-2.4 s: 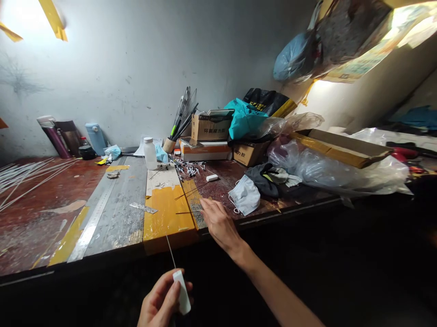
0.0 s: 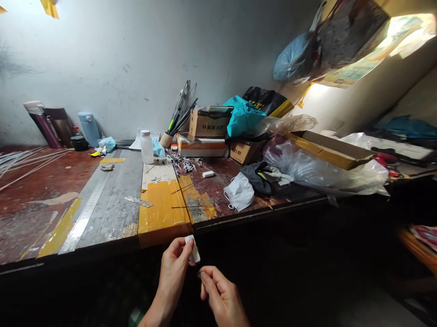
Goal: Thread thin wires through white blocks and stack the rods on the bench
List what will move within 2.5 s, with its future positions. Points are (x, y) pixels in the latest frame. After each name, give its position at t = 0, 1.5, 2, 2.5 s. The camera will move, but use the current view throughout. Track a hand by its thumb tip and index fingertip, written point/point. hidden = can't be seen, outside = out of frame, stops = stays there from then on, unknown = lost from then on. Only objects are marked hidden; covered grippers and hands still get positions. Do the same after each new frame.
white rectangular block: (193, 249) (186, 252) (185, 248) (196, 258)
left hand: (196, 239)/(197, 247) (188, 243)/(190, 249) (186, 237)/(189, 241) (199, 249)/(200, 254)
right hand: (201, 272)/(196, 280) (192, 283)/(186, 291) unknown

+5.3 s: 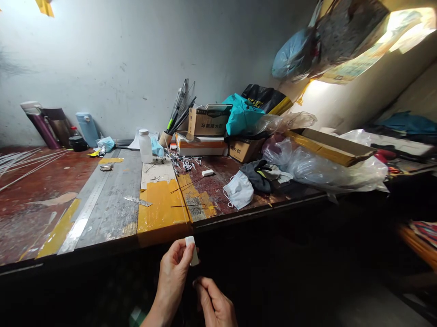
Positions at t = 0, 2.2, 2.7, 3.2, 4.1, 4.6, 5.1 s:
white rectangular block: (193, 251) (188, 247) (188, 248) (188, 254) (188, 252) (263, 308) (237, 307)
long thin wire: (188, 231) (184, 228) (183, 228) (183, 231) (182, 232) (336, 310) (256, 286)
left hand: (194, 244)/(195, 247) (190, 239)/(192, 240) (190, 239)/(191, 246) (190, 243)/(190, 253) (188, 242)/(190, 243) (252, 314)/(260, 286) unknown

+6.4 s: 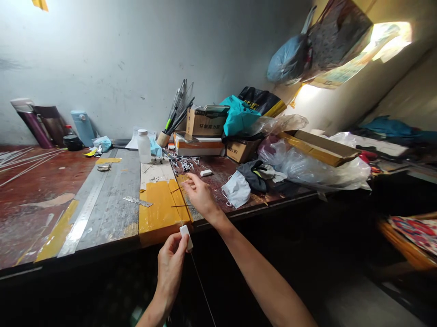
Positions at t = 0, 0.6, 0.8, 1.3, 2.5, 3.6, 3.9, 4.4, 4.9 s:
white rectangular block: (186, 238) (191, 244) (189, 244) (187, 242) (189, 239) (186, 241) (189, 237) (192, 244) (194, 225)
long thin wire: (191, 253) (197, 262) (196, 262) (194, 263) (196, 264) (190, 257) (195, 255) (198, 265) (202, 250)
left hand: (189, 234)/(190, 238) (194, 238)/(194, 244) (192, 237)/(192, 244) (190, 237)/(190, 244) (190, 235)/(192, 240) (189, 239)/(189, 242) (191, 234)/(192, 237) (194, 240)/(195, 244) (192, 224)/(197, 217)
right hand: (184, 184)/(183, 180) (203, 276)/(203, 283) (201, 274)/(200, 285) (198, 278)/(198, 285) (210, 301)/(209, 301) (168, 190)/(176, 191) (198, 203)/(199, 207) (203, 286)/(204, 298) (226, 275)/(222, 263)

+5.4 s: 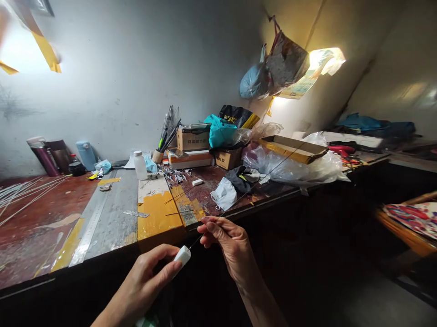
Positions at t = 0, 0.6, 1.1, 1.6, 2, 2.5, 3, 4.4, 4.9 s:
white rectangular block: (182, 257) (167, 262) (151, 256) (152, 249) (142, 249) (80, 277) (64, 287) (179, 262) hidden
long thin wire: (208, 231) (182, 240) (158, 235) (158, 230) (150, 228) (90, 249) (74, 256) (161, 268) (134, 273)
left hand: (181, 261)/(185, 261) (165, 264)/(169, 265) (151, 252)/(157, 261) (154, 243)/(158, 252) (144, 242)/(149, 246) (85, 265)/(90, 278) (67, 272)/(70, 293) (106, 314)/(122, 289) (81, 224)/(88, 219)
right hand: (207, 222)/(201, 222) (187, 223)/(185, 227) (165, 209)/(167, 210) (161, 207)/(166, 207) (154, 198)/(160, 203) (119, 216)/(118, 217) (90, 236)/(88, 234) (205, 253)/(198, 255) unknown

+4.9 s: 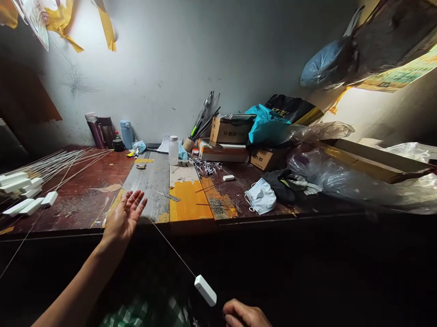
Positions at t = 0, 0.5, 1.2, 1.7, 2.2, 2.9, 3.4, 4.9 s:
long thin wire: (169, 252) (144, 248) (131, 237) (141, 241) (144, 242) (143, 243) (144, 244) (208, 241)
small thin metal tool: hidden hidden (187, 175) (160, 190) (161, 192) (160, 192) (158, 191) (210, 143)
left hand: (126, 195)/(132, 192) (131, 188)/(131, 186) (137, 198)/(136, 198) (157, 202)/(157, 207) (159, 205)/(160, 212) (158, 205)/(159, 212) (159, 206)/(160, 213) (212, 278)/(217, 277)

